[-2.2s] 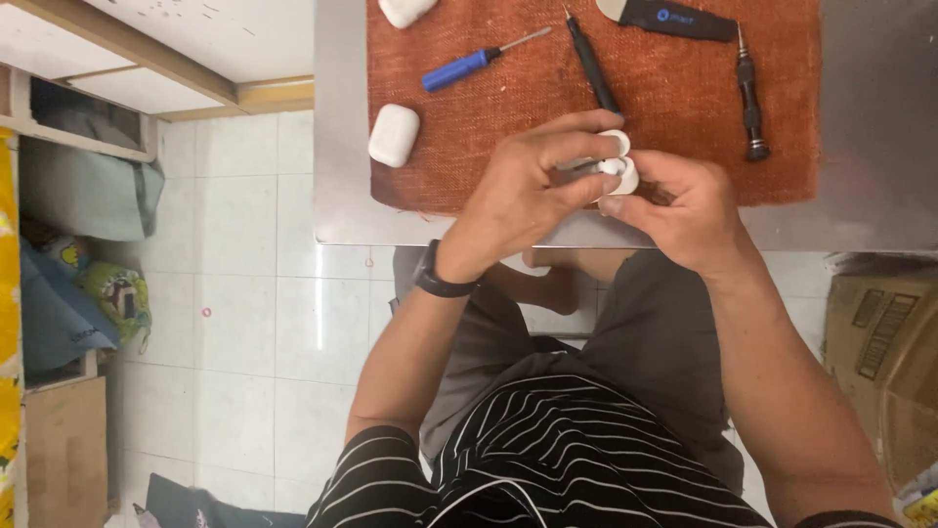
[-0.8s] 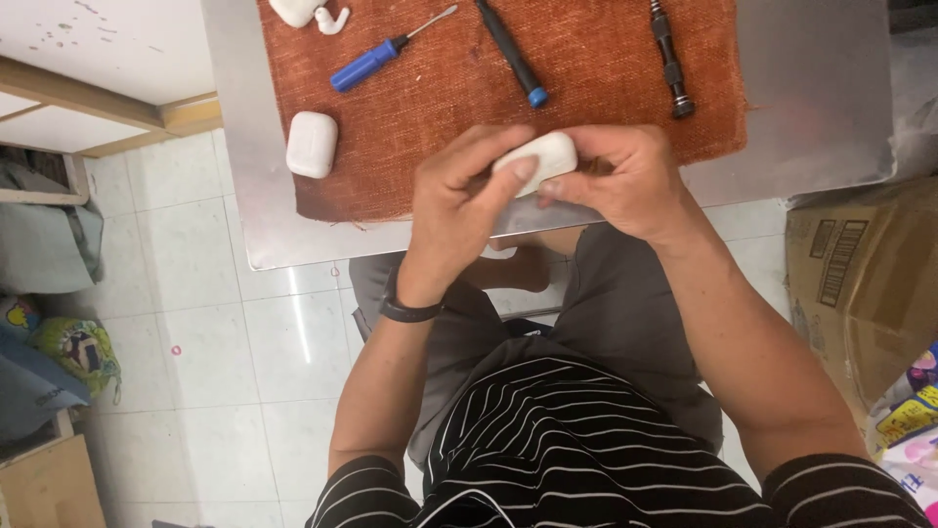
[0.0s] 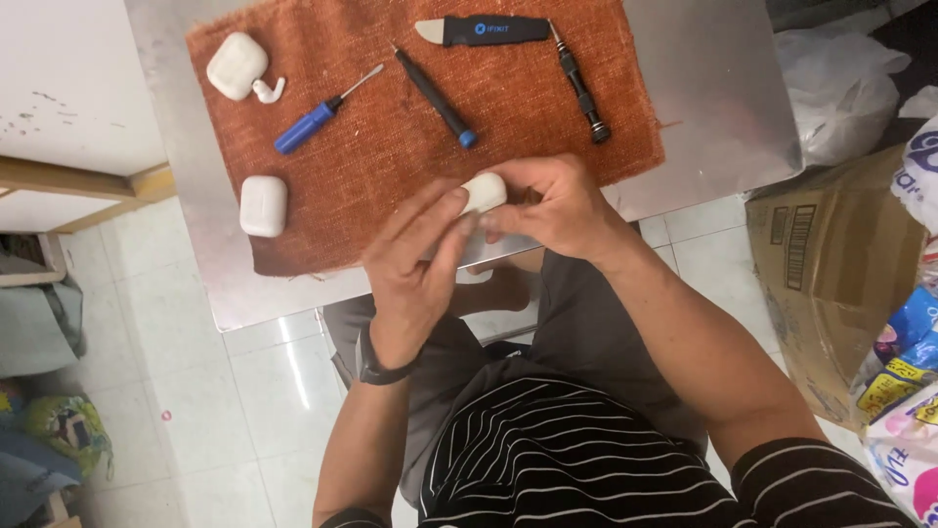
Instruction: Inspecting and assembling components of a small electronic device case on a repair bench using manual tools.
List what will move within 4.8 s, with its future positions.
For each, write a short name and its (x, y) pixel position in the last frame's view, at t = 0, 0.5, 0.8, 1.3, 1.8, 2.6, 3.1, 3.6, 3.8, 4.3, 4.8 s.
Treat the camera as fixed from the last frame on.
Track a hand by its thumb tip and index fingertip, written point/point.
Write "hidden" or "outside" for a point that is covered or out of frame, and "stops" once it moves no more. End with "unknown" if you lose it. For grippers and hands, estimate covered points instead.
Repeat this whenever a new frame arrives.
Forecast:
white earbud charging case body: (482, 198) (468, 220) (480, 207) (469, 216) (409, 175) (347, 181) (403, 210) (382, 195) (394, 189) (406, 202) (419, 201)
white charging case lid: (481, 186) (458, 190) (474, 186) (460, 182) hidden hidden (382, 184) (366, 175) (375, 167) (395, 176) (412, 176)
white inner earbud tray with circuitry: hidden (468, 217) (468, 215) (468, 213) hidden hidden (402, 207) (383, 194) (394, 188) (405, 201) (419, 200)
blue-handled flat screwdriver: (327, 110) (327, 110) (327, 110) (327, 110) (327, 110) (368, 62) (451, 167) outside (602, 510) (494, 139) (504, 137)
left hand: (476, 219)/(468, 191) (426, 196)/(431, 177) (456, 211)/(449, 187) (430, 180)/(433, 161) (374, 172)/(372, 147) (349, 192)/(338, 158) (367, 194)/(358, 161) (359, 195)/(346, 165) (366, 189)/(357, 158) (386, 207)/(380, 180) (433, 215)/(393, 175)
right hand: (479, 225)/(471, 190) (476, 235)/(465, 205) (480, 223)/(472, 196) (475, 229)/(469, 202) (475, 204)/(464, 174) (362, 124)/(346, 81) (422, 218)/(418, 173) (545, 193)/(530, 177) (579, 223)/(554, 232) (452, 142)/(476, 116) (469, 128)/(485, 142)

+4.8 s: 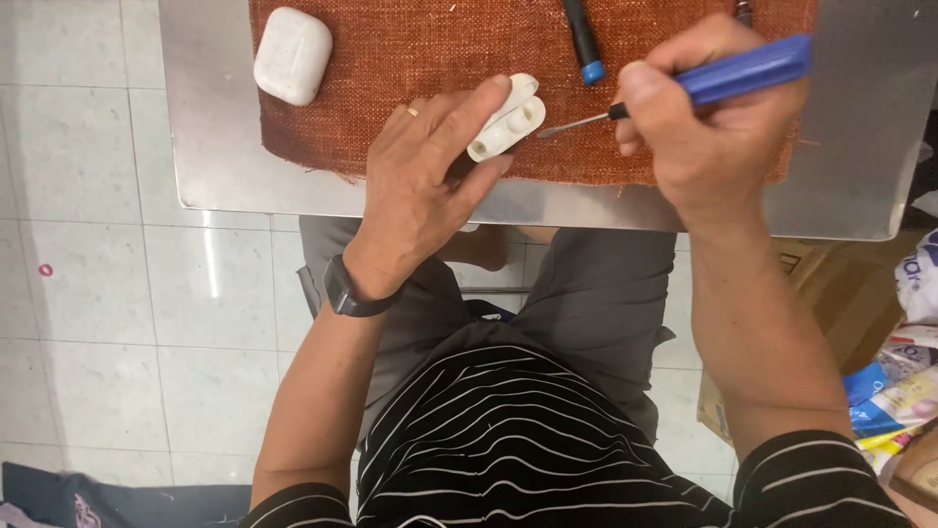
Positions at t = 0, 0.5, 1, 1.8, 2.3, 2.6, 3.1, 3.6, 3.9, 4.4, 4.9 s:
white earbud charging case body: (507, 129) (509, 132) (510, 132) (512, 127) (508, 120) (507, 108) (511, 113) (507, 102) (515, 81) (484, 73) (457, 91)
white charging case lid: (511, 94) (501, 107) (502, 107) (501, 102) (506, 91) (501, 81) (512, 98) (507, 92) (512, 68) (457, 42) (442, 47)
white inner earbud tray with circuitry: (507, 128) (509, 131) (510, 131) (512, 125) (508, 117) (507, 106) hidden hidden hidden (488, 66) (457, 88)
blue-handled flat screwdriver: (682, 89) (659, 116) (634, 137) (600, 75) (649, 143) (632, 171) (580, 205) (600, 161) (591, 182) (551, 200) (539, 214)
left hand: (507, 151)/(499, 84) (507, 149)/(482, 68) (506, 152)/(483, 76) (516, 151)/(500, 126) (516, 141)/(498, 112) (503, 130)/(497, 105) (515, 137)/(500, 93) (500, 118)/(489, 78) (492, 87)/(489, 76) (470, 74)/(441, 87) (403, 68)/(477, 29)
right hand: (632, 60)/(640, 86) (608, 71)/(623, 112) (577, 85)/(608, 133) (550, 37)/(574, 102) (601, 115)/(572, 126) (569, 154)/(565, 151) (552, 164)/(548, 145) (568, 107)/(563, 95) (568, 133)/(554, 125) (530, 149)/(502, 144) (503, 153)/(488, 193)

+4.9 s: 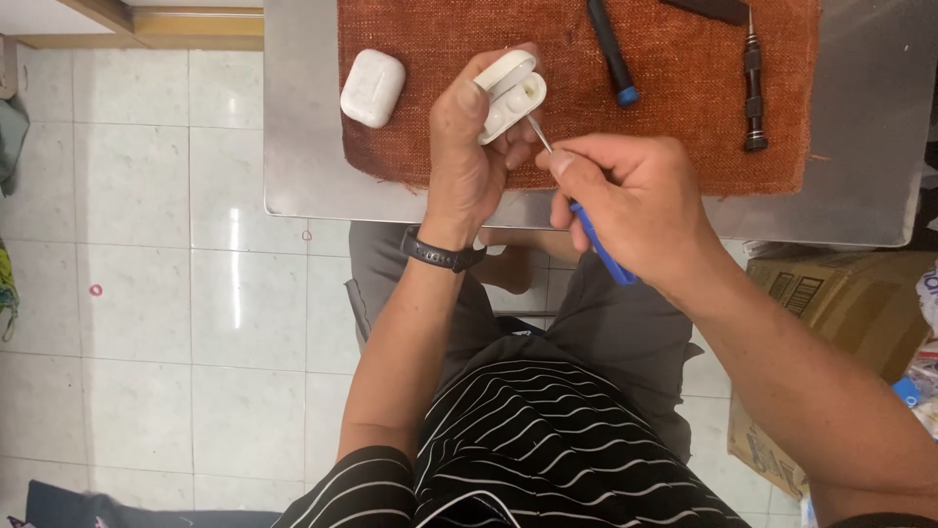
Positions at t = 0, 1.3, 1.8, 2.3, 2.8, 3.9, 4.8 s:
white earbud charging case body: (513, 109) (533, 118) (526, 116) (510, 113) (511, 116) (507, 113) (503, 109)
white charging case lid: (503, 73) (527, 99) (522, 81) (499, 78) (506, 85) (499, 80) (491, 71)
white inner earbud tray with circuitry: (513, 106) hidden (558, 119) (537, 119) (525, 121) (519, 112) (526, 104)
blue-handled flat screwdriver: (580, 210) (566, 152) (550, 140) (537, 133) (571, 199) (543, 210) (526, 204)
left hand: (476, 87)/(528, 61) (547, 98)/(555, 83) (483, 58)/(539, 109) (442, 32)/(538, 86) (440, 54)/(536, 74) (434, 43)/(439, 8) (413, 43)/(514, 64)
right hand: (550, 158)/(536, 192) (565, 155)/(591, 197) (565, 155)/(575, 194) (558, 143)/(559, 174) (548, 163)/(559, 213) (508, 165)/(497, 190) (501, 164)/(522, 215)

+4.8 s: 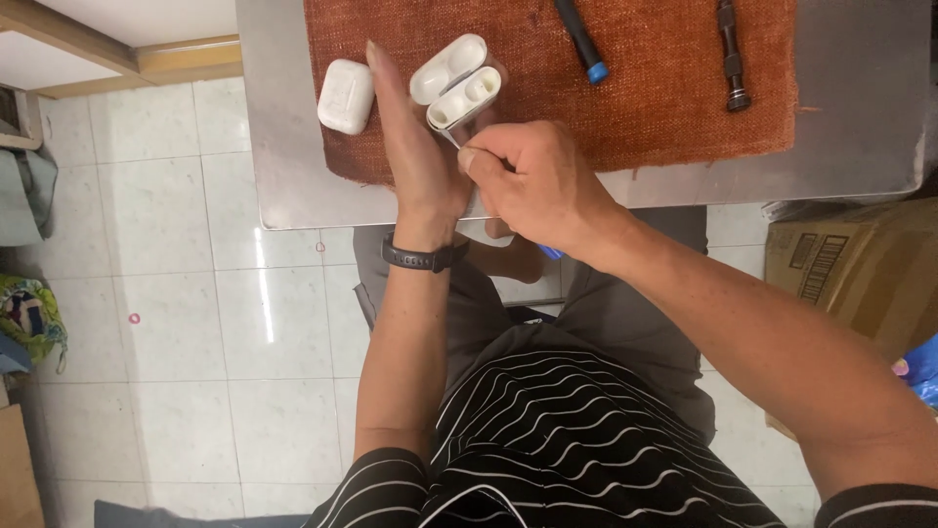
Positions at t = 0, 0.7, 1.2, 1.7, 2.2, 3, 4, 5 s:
white earbud charging case body: (465, 103) (482, 119) (485, 118) (479, 118) (449, 122) (518, 171) (530, 139) (535, 130)
white charging case lid: (447, 67) (486, 75) (493, 64) (490, 91) (459, 95) (503, 149) (446, 117) (445, 110)
white inner earbud tray with circuitry: (465, 97) (483, 113) (495, 101) (570, 47) (609, 49) (655, 41) stops
blue-handled flat screwdriver: (501, 194) (554, 121) (548, 115) (669, 63) (695, 48) (579, 158) (587, 155) (588, 152)
left hand: (366, 50)/(470, 57) (429, 32)/(496, 99) (430, 30)/(482, 105) (432, 50)/(522, 63) (406, 60)/(481, 78) (481, 154)/(517, 86) (404, 103)/(448, 68) (421, 97)/(456, 75)
right hand: (473, 157)/(498, 205) (511, 105)/(530, 117) (524, 92)/(535, 102) (613, 47)/(607, 69) (649, 52)/(642, 70) (518, 178)/(526, 164) (528, 155)/(539, 115) (534, 147)/(542, 106)

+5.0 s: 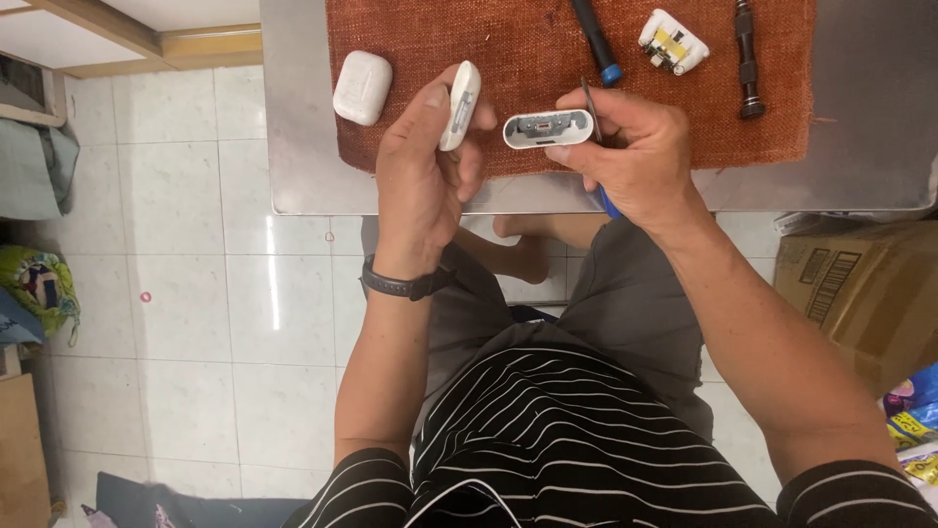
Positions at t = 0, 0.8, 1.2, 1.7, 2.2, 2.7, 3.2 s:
white earbud charging case body: (548, 129) (546, 128) (541, 125) (545, 122) (545, 128) (419, 28) (405, 28)
white charging case lid: (460, 106) (457, 104) (462, 88) (475, 116) (472, 121) stops
blue-handled flat screwdriver: (599, 154) (600, 152) (594, 152) (599, 151) (597, 154) (617, 147) (629, 142)
left hand: (437, 91)/(473, 71) (440, 93)/(469, 74) (441, 101)/(445, 63) (454, 111)/(466, 98) (560, 153)/(552, 107) (415, 42)/(394, 29) (424, 49)/(384, 33)
right hand: (546, 146)/(556, 106) (548, 146)/(555, 107) (545, 144)/(554, 101) (549, 145)/(558, 103) (546, 146)/(551, 105) (600, 104)/(583, 70) (620, 104)/(590, 68)

